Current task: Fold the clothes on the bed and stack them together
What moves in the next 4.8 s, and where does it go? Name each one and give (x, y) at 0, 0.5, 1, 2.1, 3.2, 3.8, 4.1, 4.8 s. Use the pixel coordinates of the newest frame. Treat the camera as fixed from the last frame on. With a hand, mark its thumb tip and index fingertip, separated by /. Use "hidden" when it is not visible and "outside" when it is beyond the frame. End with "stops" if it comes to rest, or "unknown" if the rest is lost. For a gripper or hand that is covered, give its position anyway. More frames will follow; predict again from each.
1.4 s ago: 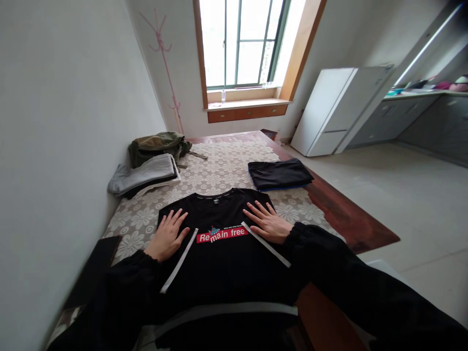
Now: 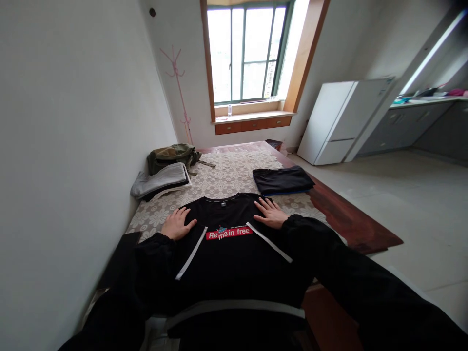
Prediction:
left hand: (194, 219)/(190, 210) (190, 203)/(189, 204) (179, 208)/(176, 213) (181, 208)/(179, 209) stops
right hand: (254, 215)/(254, 203) (258, 197)/(255, 195) (267, 197)/(269, 199) (261, 198)/(266, 198) (257, 198)/(258, 200) (235, 200)/(244, 203) (240, 198)/(243, 202) (241, 193)/(239, 195)

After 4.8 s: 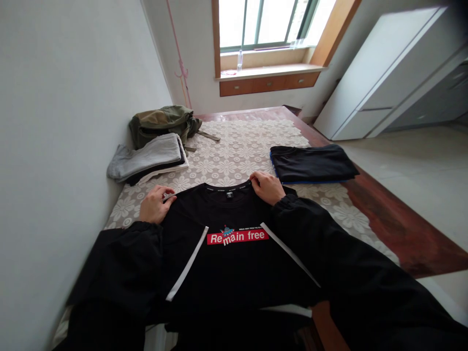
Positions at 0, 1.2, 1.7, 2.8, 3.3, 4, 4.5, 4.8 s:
black T-shirt with white trim: (238, 252) (238, 250) (239, 252) (237, 250) (238, 255) (238, 261) stops
left hand: (174, 196)/(173, 195) (195, 199)/(198, 194) (204, 202)/(205, 188) (200, 195)/(196, 181) (196, 239)/(196, 216) (181, 279)/(179, 251) (149, 346)/(144, 328) (147, 327)/(142, 317)
right hand: (253, 180)/(250, 182) (260, 186)/(255, 182) (248, 202)/(251, 183) (251, 187)/(253, 174) (278, 216)/(272, 195) (299, 263)/(297, 235) (352, 309)/(346, 301) (335, 299)/(331, 290)

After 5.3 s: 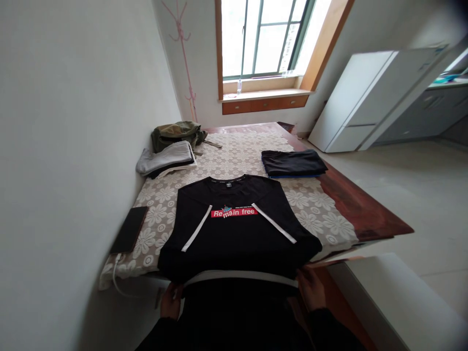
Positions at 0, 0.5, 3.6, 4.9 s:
black T-shirt with white trim: (236, 234) (237, 235) (237, 218) (238, 220)
left hand: (181, 283)/(187, 281) (182, 287)/(181, 288) (170, 248)/(161, 248) (167, 249)/(161, 247)
right hand: (298, 271)/(300, 270) (294, 285)/(295, 287) (319, 250)/(328, 254) (323, 230)/(327, 239)

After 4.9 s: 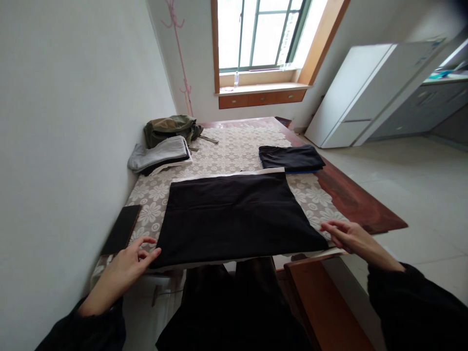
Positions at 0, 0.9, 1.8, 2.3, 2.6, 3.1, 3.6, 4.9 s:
left hand: (161, 249)/(154, 247) (177, 184)/(176, 181) (169, 208)/(161, 192) (161, 254)/(156, 242) (161, 256)/(149, 247) (156, 263)/(141, 263) (160, 266)/(150, 275) (211, 256)/(214, 280)
right hand: (319, 226)/(322, 235) (281, 176)/(283, 177) (301, 194)/(305, 196) (318, 243)/(320, 246) (322, 235)/(325, 242) (319, 240)/(325, 243) (318, 241)/(325, 246) (262, 250)/(261, 274)

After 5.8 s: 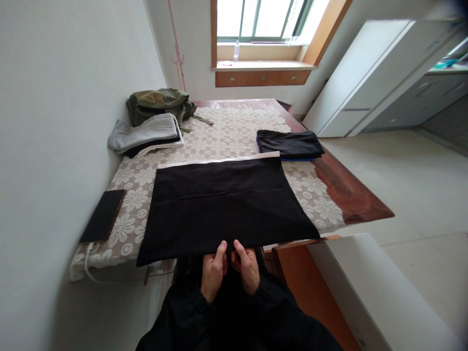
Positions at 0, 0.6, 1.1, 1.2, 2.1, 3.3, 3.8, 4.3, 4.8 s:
left hand: (226, 241)/(222, 264) (185, 245)/(183, 270) (149, 251)/(150, 277) (144, 252)/(145, 279) (207, 242)/(201, 267) (224, 243)/(221, 268) (181, 245)/(180, 270) (142, 250)/(142, 279) (139, 252)/(141, 277)
right hand: (235, 240)/(235, 263) (260, 235)/(258, 255) (296, 232)/(292, 249) (301, 233)/(299, 247) (246, 238)/(242, 259) (235, 242)/(233, 254) (266, 237)/(265, 236) (309, 231)/(311, 242) (313, 232)/(313, 240)

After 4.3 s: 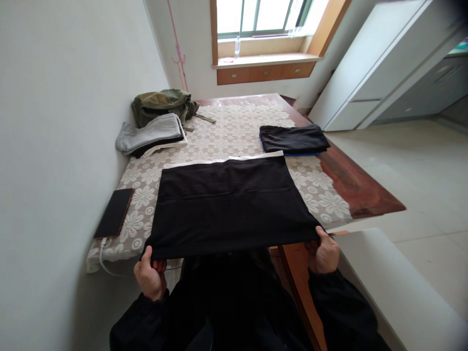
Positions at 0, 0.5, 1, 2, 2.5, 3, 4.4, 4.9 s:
left hand: (150, 244)/(152, 271) (148, 247)/(151, 270) (150, 245)/(155, 263) (155, 244)/(156, 247) (184, 243)/(185, 251) (232, 239)/(233, 257) (143, 248)/(147, 265) (152, 258)/(143, 249)
right hand: (313, 225)/(316, 236) (318, 226)/(318, 234) (314, 224)/(311, 225) (313, 223)/(311, 221) unknown

